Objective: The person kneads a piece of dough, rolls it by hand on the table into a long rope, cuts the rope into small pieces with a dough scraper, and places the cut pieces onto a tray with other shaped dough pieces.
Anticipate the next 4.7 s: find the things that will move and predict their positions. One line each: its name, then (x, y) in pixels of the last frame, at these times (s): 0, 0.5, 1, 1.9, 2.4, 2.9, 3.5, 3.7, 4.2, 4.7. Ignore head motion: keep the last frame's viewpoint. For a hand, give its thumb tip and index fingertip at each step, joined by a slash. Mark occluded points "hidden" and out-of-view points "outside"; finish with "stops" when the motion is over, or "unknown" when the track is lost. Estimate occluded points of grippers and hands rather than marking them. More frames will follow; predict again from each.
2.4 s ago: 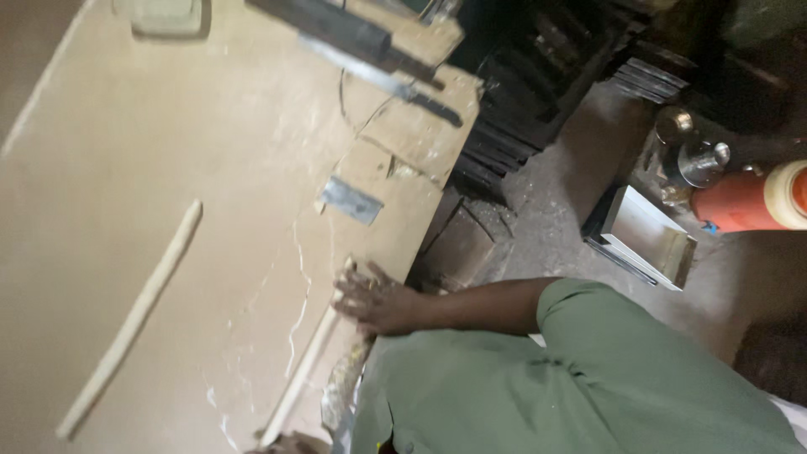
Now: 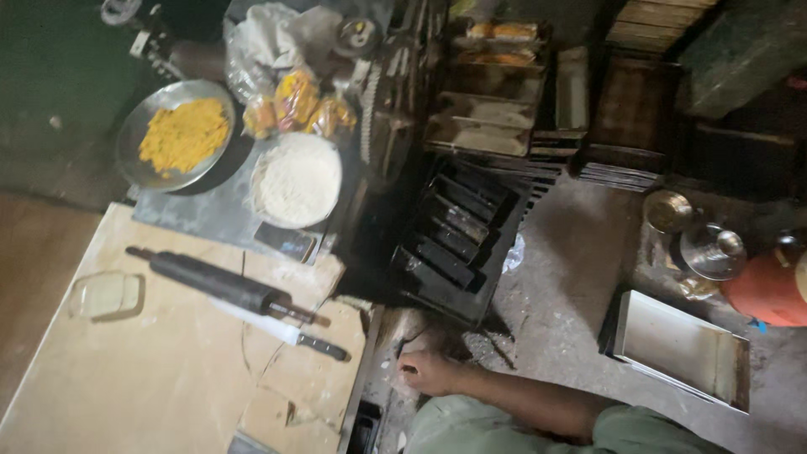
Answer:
metal dough scraper: (252, 445) (252, 445) (252, 445) (252, 445) (252, 445) (252, 445) (261, 424) outside outside outside
right hand: (400, 376)/(399, 370) outside/(374, 452) outside outside outside outside (285, 420)/(296, 404) outside/(259, 444) outside outside

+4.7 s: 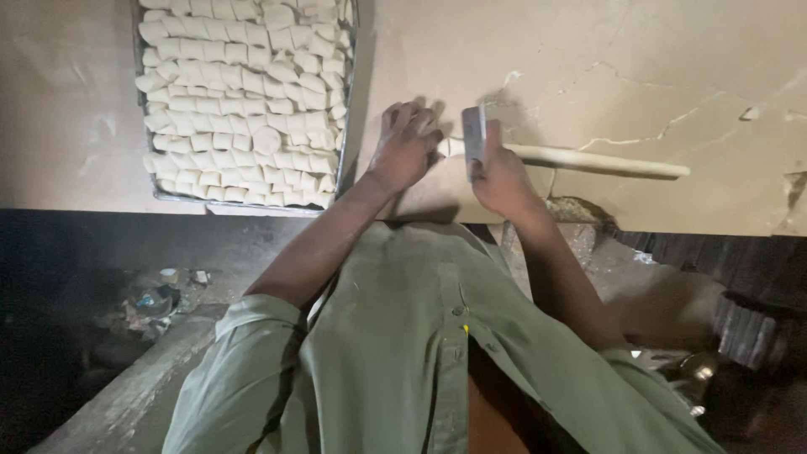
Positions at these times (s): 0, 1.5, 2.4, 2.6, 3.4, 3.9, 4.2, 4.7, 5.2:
long dough rope: (542, 154) (557, 157) (550, 155) (556, 154) (514, 147) (514, 147) (514, 147) (544, 155) (476, 135)
metal dough scraper: (474, 136) (587, 152) (637, 165) (642, 167) (712, 179) stops
small dough ball: hidden hidden hidden hidden (750, 168) (798, 67) (774, 22) (727, 43) (651, 41)
left hand: (442, 161)/(445, 134) (537, 171)/(545, 143) (599, 179)/(605, 155) (617, 184)/(624, 160) (705, 174)/(714, 157) (742, 87)/(739, 82) (716, 57)/(723, 36) (448, 124)/(440, 91) (458, 148)/(460, 117)
right hand: (473, 167)/(487, 127) (572, 178)/(588, 149) (627, 190)/(649, 166) (639, 189)/(664, 163) (717, 170)/(724, 160) (754, 90)/(762, 78) (727, 73)/(728, 47) (674, 70)/(704, 35) (478, 151)/(483, 121)

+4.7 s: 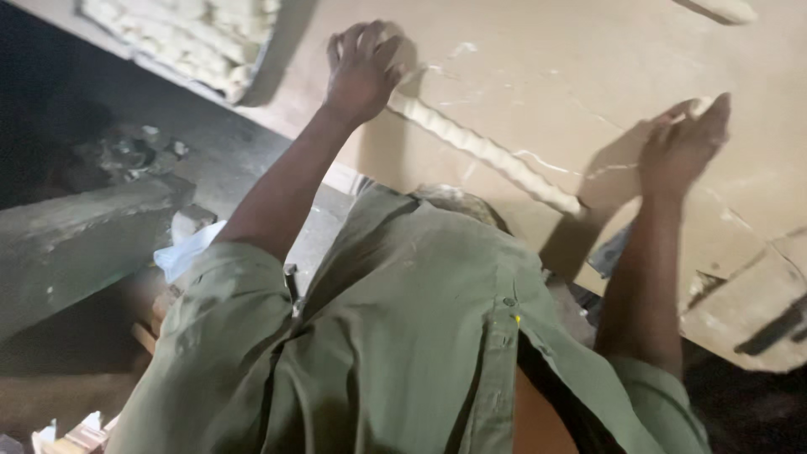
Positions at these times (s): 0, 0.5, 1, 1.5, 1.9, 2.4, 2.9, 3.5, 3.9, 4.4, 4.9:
long dough rope: (473, 143) (425, 97) (181, 34) (533, 190) (551, 193) (290, 99) hidden hidden hidden hidden hidden
long dough rope: (719, 9) (719, 9) (719, 9) (719, 9) (719, 9) (719, 9) (719, 9) (719, 9) (493, 33) (492, 130) (484, 84)
small dough ball: (701, 107) (720, 158) stops
left hand: (409, 77)/(411, 37) (407, 104)/(420, 73) (181, 12)/outside (329, 58)/(334, 38) (516, 158)/(535, 142) (305, 105)/(308, 82) (220, 72)/(196, 23) outside outside (414, 161)/(431, 121) (481, 65)/(501, 17)
right hand: (653, 120)/(698, 95) (428, 117)/(446, 89) (254, 80)/(255, 27) (399, 139)/(407, 122) (569, 216)/(586, 201) (343, 117)/(339, 95) (291, 105)/(290, 74) (668, 116)/(719, 96) (719, 96)/(750, 88) (491, 131)/(522, 97) (527, 64)/(573, 39)

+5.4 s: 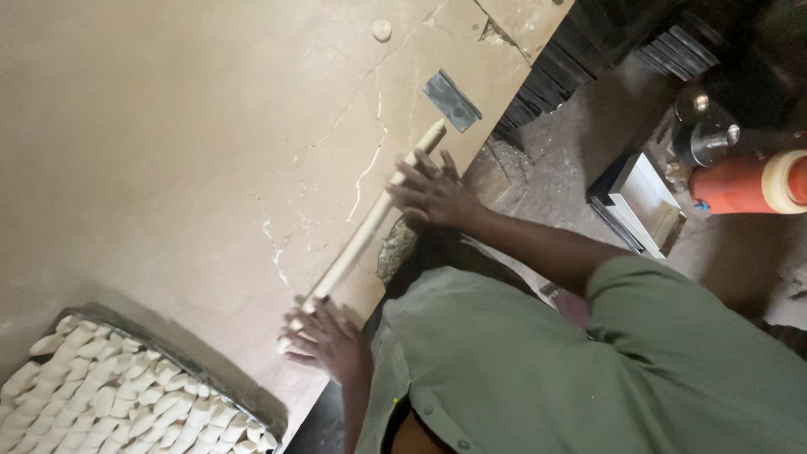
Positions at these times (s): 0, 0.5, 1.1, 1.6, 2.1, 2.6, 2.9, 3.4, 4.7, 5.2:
long dough rope: (366, 233) (334, 206) (361, 220) (345, 229) (333, 245) (342, 234) (343, 230) (339, 239) (343, 235) (344, 232)
metal dough scraper: (451, 101) (451, 101) (431, 89) (351, 255) (275, 306) (297, 277) (313, 257) (336, 234) (392, 168) (411, 138)
left hand: (339, 310)/(308, 293) (260, 301)/(217, 303) (348, 260)/(320, 248) (281, 334)/(265, 326) (288, 326)/(269, 315) (305, 300)/(283, 283) (319, 286)/(293, 266) (341, 262)/(318, 242) (392, 194)/(376, 182) (411, 168)/(394, 155)
right hand: (396, 211)/(380, 181) (365, 157)/(355, 119) (429, 101)/(451, 78) (366, 255)/(383, 241) (307, 305)/(280, 283) (328, 277)/(302, 255) (345, 257)/(325, 229) (367, 233)/(340, 210) (416, 181)/(403, 152) (428, 157)/(419, 122)

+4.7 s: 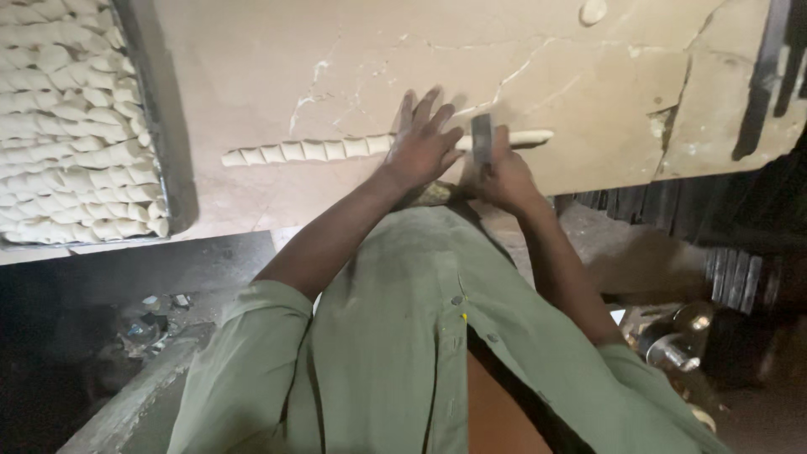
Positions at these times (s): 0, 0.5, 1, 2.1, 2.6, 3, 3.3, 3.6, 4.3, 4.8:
long dough rope: (385, 145) (378, 145) (377, 147) (403, 156) (406, 153) (389, 150) (418, 146) (420, 148) (396, 140) (386, 132)
metal dough scraper: (482, 143) (524, 136) (594, 137) (558, 135) (588, 133) (569, 121) (386, 162) (371, 157) (601, 128) (593, 133)
left hand: (455, 157)/(454, 134) (491, 155)/(492, 130) (527, 157)/(534, 110) (358, 178)/(352, 136) (365, 172)/(366, 128) (363, 169)/(357, 135) (368, 165)/(366, 141) (369, 164)/(372, 148) (373, 136)/(363, 119) (270, 93)/(269, 74)
right hand: (484, 169)/(501, 136) (514, 161)/(540, 126) (576, 150)/(592, 136) (385, 159)/(384, 136) (566, 155)/(605, 153) (552, 147)/(561, 132) (401, 184)/(415, 155) (376, 192)/(391, 163) (591, 139)/(597, 128) (401, 122)/(397, 115)

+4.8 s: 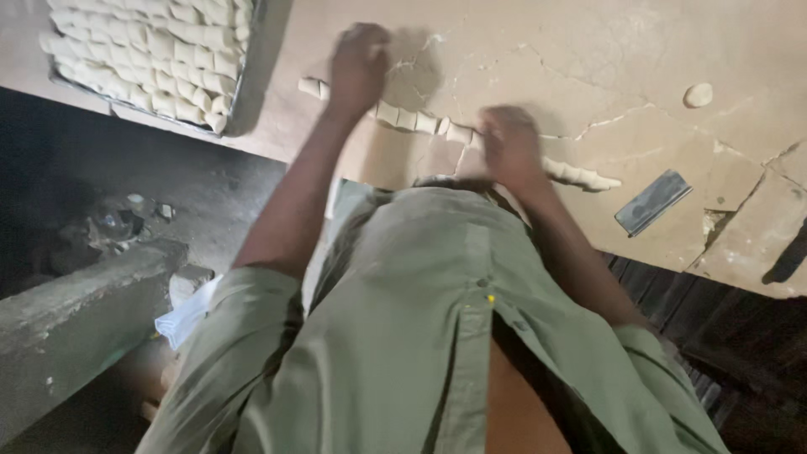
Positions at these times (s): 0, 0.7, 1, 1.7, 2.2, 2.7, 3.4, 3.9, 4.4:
long dough rope: (454, 131) (449, 148) (443, 149) (426, 155) (412, 130) (353, 21) (482, 98) (548, 168) (359, 33)
small dough ball: (697, 95) (697, 95) (706, 98) (695, 99) (581, 48) stops
left hand: (383, 47)/(391, 29) (316, 85)/(316, 56) (313, 71)/(313, 44) (286, 65)/(284, 69) (363, 127)/(354, 80) (327, 31)/outside outside (496, 197)/(518, 159) (380, 64)/(373, 26)
right hand: (486, 126)/(485, 118) (629, 109)/(633, 99) (724, 96)/(736, 81) (648, 127)/(679, 107) (436, 144)/(449, 109) (355, 33)/(354, 1) (332, 32)/(321, 6) (578, 196)/(602, 181) (410, 69)/(414, 47)

